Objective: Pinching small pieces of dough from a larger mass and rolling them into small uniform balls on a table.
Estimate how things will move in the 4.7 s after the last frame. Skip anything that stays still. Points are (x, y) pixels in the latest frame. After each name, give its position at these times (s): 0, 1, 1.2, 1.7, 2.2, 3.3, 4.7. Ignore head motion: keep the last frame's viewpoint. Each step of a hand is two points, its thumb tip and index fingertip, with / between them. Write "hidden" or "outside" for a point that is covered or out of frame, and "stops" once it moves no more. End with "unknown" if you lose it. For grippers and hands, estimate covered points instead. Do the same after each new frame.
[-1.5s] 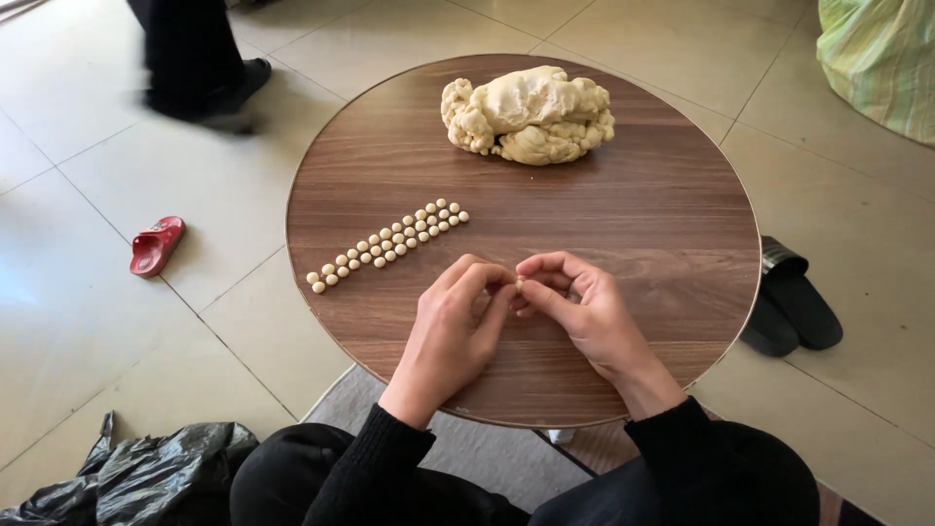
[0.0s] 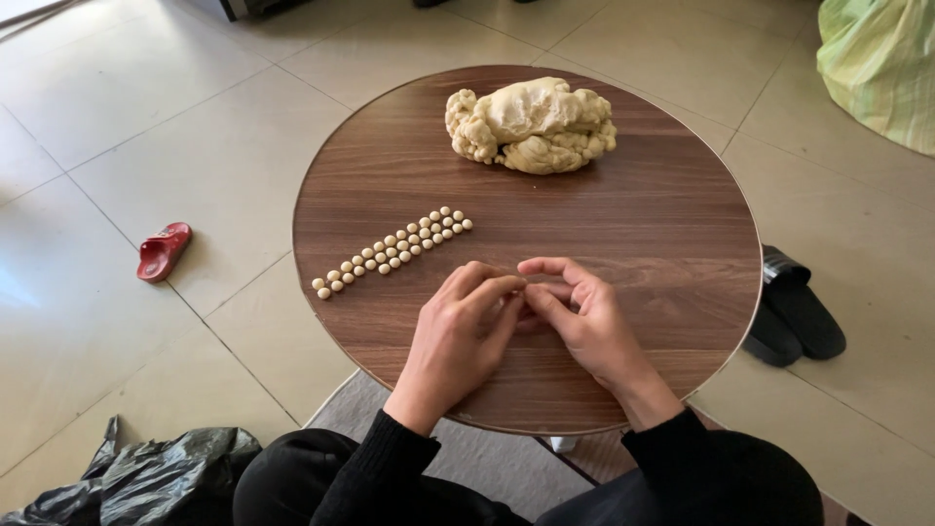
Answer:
small dough ball: (522, 289) (371, 272) (373, 273) (373, 275) hidden (369, 272) (369, 272)
left hand: (516, 302)/(525, 288) (368, 275)/(365, 271) (372, 278)/(368, 274) (370, 282)/(365, 276) (449, 283)/(456, 272) (463, 284)/(451, 294) (474, 292)/(479, 286)
right hand: (528, 287)/(520, 266) (532, 278)/(518, 270) (531, 280)/(517, 271) (530, 281)/(517, 271) (529, 274)/(515, 271) (518, 117)/(532, 127) (511, 270)/(508, 275)

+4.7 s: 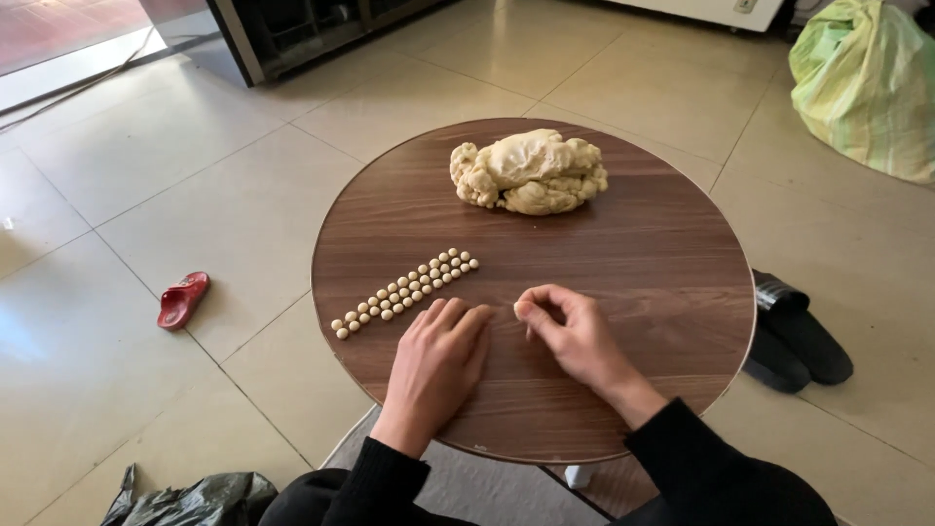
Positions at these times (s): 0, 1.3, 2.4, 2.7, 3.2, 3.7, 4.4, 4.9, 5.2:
small dough ball: (520, 308) (528, 338) (518, 328) (525, 328) (527, 330) (535, 330) stops
left hand: (486, 327)/(490, 321) (518, 341)/(526, 331) (510, 334)/(512, 332) (520, 342)/(525, 324) (514, 328)/(517, 330) (525, 339)/(534, 330) stops
right hand: (519, 305)/(516, 310) (534, 329)/(524, 328) (530, 328)/(519, 316) (535, 327)/(528, 321) (541, 329)/(528, 324) (544, 324)/(535, 321) stops

